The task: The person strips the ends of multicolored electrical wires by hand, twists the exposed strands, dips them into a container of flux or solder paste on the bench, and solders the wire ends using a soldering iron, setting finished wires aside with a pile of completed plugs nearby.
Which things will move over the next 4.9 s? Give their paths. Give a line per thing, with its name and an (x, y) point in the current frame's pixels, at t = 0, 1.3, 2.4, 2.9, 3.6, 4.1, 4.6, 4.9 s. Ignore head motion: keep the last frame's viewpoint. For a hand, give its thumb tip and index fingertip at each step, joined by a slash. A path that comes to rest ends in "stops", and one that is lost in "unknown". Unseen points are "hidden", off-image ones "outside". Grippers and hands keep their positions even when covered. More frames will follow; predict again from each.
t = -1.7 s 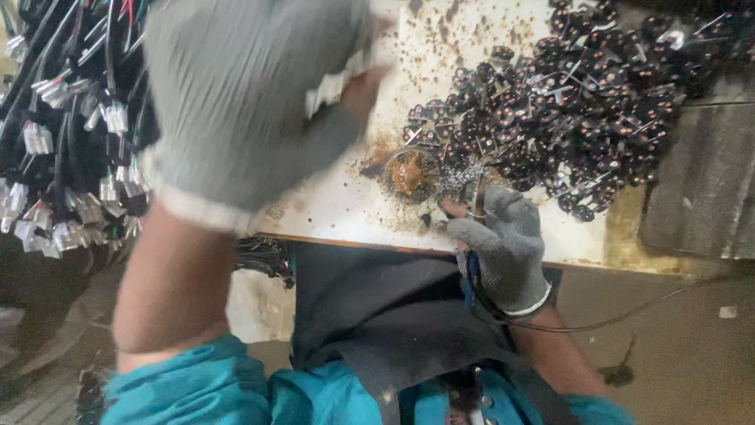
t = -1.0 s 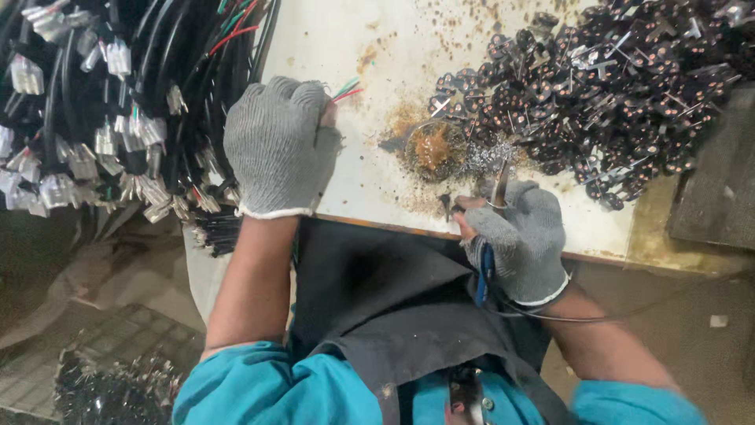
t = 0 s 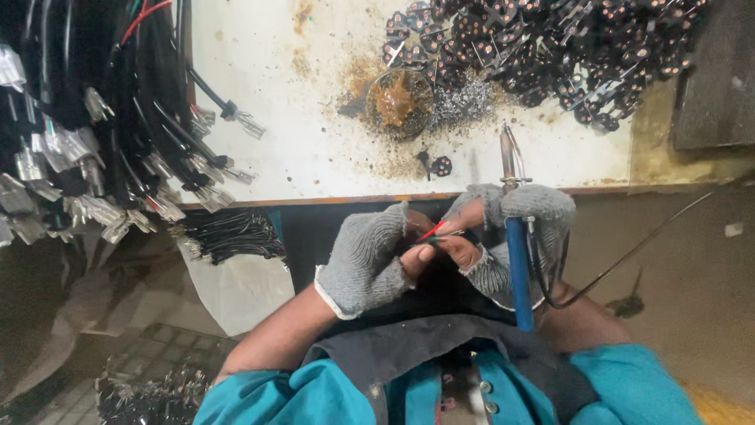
blue-handled soldering iron: (514, 227) (488, 174) (527, 224) (538, 239) (528, 220) (519, 219) (510, 218) (511, 214)
black cable with colored wire ends: hidden (192, 65) (437, 230) (434, 219) (425, 230) stops
left hand: (427, 249)/(423, 235) (207, 88)/(176, 76) (432, 243)/(432, 225) (426, 233)/(425, 223) (433, 234)/(428, 223) (438, 237)/(423, 234) (433, 241)/(423, 235) (430, 237)/(420, 230)
right hand: (444, 238)/(448, 231) (444, 175)/(452, 165) (449, 234)/(458, 220) (458, 227)/(466, 222) (452, 232)/(461, 223) (450, 234)/(454, 226) (446, 239)/(451, 229) (449, 231)/(453, 226)

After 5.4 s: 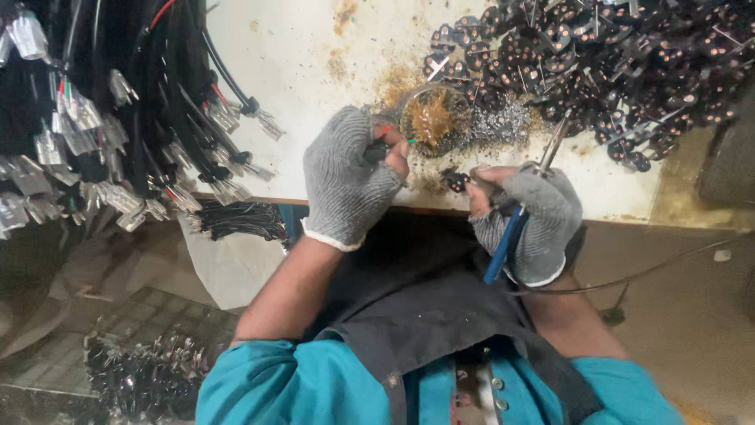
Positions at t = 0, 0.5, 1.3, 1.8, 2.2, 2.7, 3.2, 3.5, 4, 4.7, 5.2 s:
blue-handled soldering iron: (524, 207) (505, 215) (504, 255) (495, 262) (487, 265) (486, 260) (497, 262) (486, 262) (498, 261) (504, 212) (510, 202)
black cable with colored wire ends: (387, 136) (385, 145) (428, 205) (434, 202) (435, 203) (437, 199) (438, 200) (438, 201) (438, 197) stops
small black contact disc: (458, 182) (455, 187) (439, 192) (444, 191) (442, 192) (444, 187) (445, 189) (445, 190) (444, 187) stops
left hand: (402, 145)/(385, 140) (406, 157)/(388, 155) (429, 215)/(420, 203) (434, 211)/(423, 201) (432, 213)/(423, 201) (430, 209)/(424, 198) (436, 212)/(422, 201) (433, 213)/(424, 200) (434, 206)/(428, 195) (435, 206)/(426, 195) (435, 200)/(424, 195)
right hand: (474, 188)/(493, 181) (460, 204)/(478, 205) (482, 249)/(496, 241) (473, 253)/(471, 236) (462, 252)/(480, 272) (465, 243)/(473, 247) (476, 255)/(473, 239) (464, 249)/(482, 269) (476, 247)/(478, 237) (467, 206)/(462, 193) (439, 201)/(454, 190)

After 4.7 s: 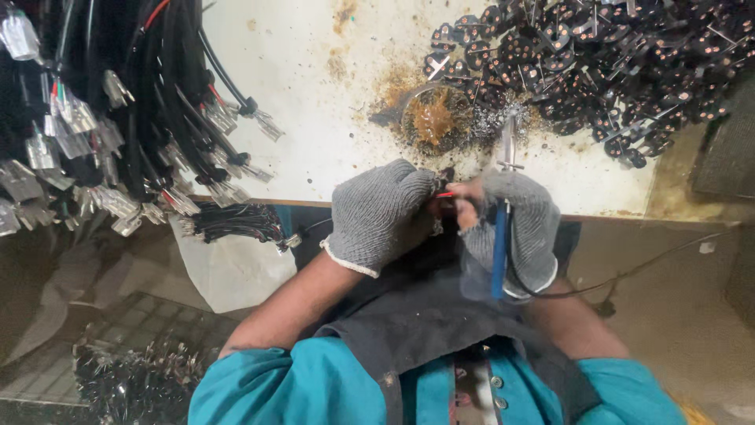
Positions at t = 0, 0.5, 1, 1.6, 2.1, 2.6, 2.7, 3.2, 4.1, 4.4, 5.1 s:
blue-handled soldering iron: (503, 209) (509, 200) (515, 204) (528, 220) (529, 228) (523, 225) (521, 229) (515, 241) (528, 226) (528, 226) (536, 230)
black cable with colored wire ends: (438, 195) (437, 191) (434, 203) (443, 222) (440, 219) (440, 221) (440, 222) (435, 230) (434, 217) (440, 223) (386, 196)
small black contact disc: (441, 182) (441, 180) (445, 193) (459, 205) (442, 191) (436, 185) (433, 183) (446, 216) (439, 186) (446, 193) (380, 154)
left hand: (434, 205)/(425, 194) (433, 199)/(423, 194) (436, 219)/(432, 194) (435, 233)/(438, 215) (438, 228)/(434, 220) (436, 233)/(431, 223) (435, 234)/(431, 223) (437, 239)/(430, 234) (436, 224)/(430, 220) (441, 230)/(435, 225) (404, 187)/(387, 191)
right hand: (465, 204)/(461, 191) (438, 199)/(453, 189) (444, 203)/(452, 204) (457, 230)/(470, 221) (455, 238)/(466, 218) (454, 226)/(462, 218) (457, 227)/(461, 219) (457, 242)/(464, 231) (453, 240)/(464, 215) (455, 228)/(461, 223) (463, 212)/(482, 202)

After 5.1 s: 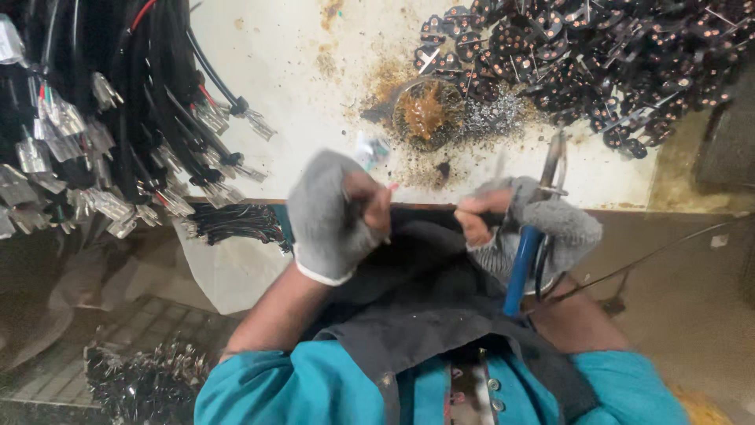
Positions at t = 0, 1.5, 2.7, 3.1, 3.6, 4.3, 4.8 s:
blue-handled soldering iron: (534, 224) (517, 214) (482, 206) (483, 203) (481, 207) (489, 252) (482, 252)
black cable with colored wire ends: (380, 192) (405, 231) (419, 194) stops
small black contact disc: (373, 150) (435, 196) (431, 191) (429, 188) stops
left hand: (399, 184)/(380, 188) (425, 248)/(407, 239) (414, 209)/(412, 194) (416, 205)/(411, 194) (423, 198)/(420, 190) (423, 218)/(418, 198) (423, 210)/(419, 194)
right hand: (459, 208)/(479, 197) (467, 186)/(472, 181) (434, 208)/(440, 181) (432, 210)/(442, 180) (433, 202)/(441, 184) (463, 245)/(460, 231) (455, 247)/(469, 266)

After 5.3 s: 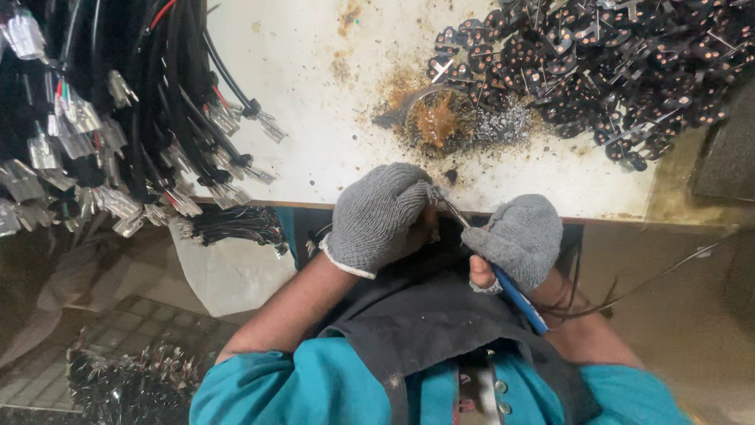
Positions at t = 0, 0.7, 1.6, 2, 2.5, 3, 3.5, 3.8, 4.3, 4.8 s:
blue-handled soldering iron: (490, 260) (484, 261) (571, 180) (565, 139) (524, 200) (513, 203) (521, 182) (501, 211) (527, 193) (531, 208)
small black contact disc: hidden hidden hidden hidden (466, 175) (463, 194) (485, 162) (480, 167) (481, 158) (484, 157)
right hand: (471, 256)/(466, 240) (468, 253)/(464, 248) (521, 163)/(550, 147) (501, 127)/(523, 112) (476, 186)/(483, 170) (471, 202)/(478, 187) (485, 181)/(494, 167) (475, 201)/(474, 192) (475, 182)/(492, 166) (479, 186)/(494, 183)

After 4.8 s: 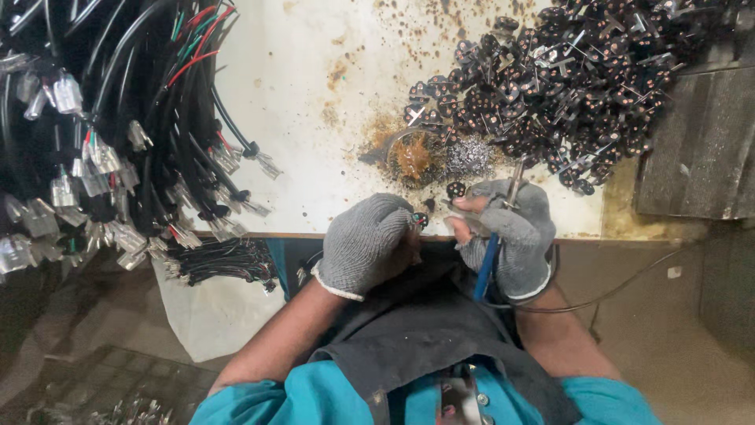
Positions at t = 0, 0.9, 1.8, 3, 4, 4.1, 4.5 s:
blue-handled soldering iron: (498, 230) (490, 243) (474, 225) (480, 254) (475, 253) stops
black cable with colored wire ends: (414, 224) (407, 239) hidden hidden hidden hidden hidden
small black contact disc: (455, 189) (455, 189) hidden (435, 222) stops
left hand: (415, 233)/(405, 232) (401, 257)/(409, 232) (534, 32)/outside (413, 234)/(400, 230) (412, 234)/(402, 228) (409, 237)/(401, 229) (408, 229)/(399, 228)
right hand: (452, 213)/(465, 210) (431, 267)/(445, 218) (452, 207)/(452, 205) (434, 231)/(444, 214) stops

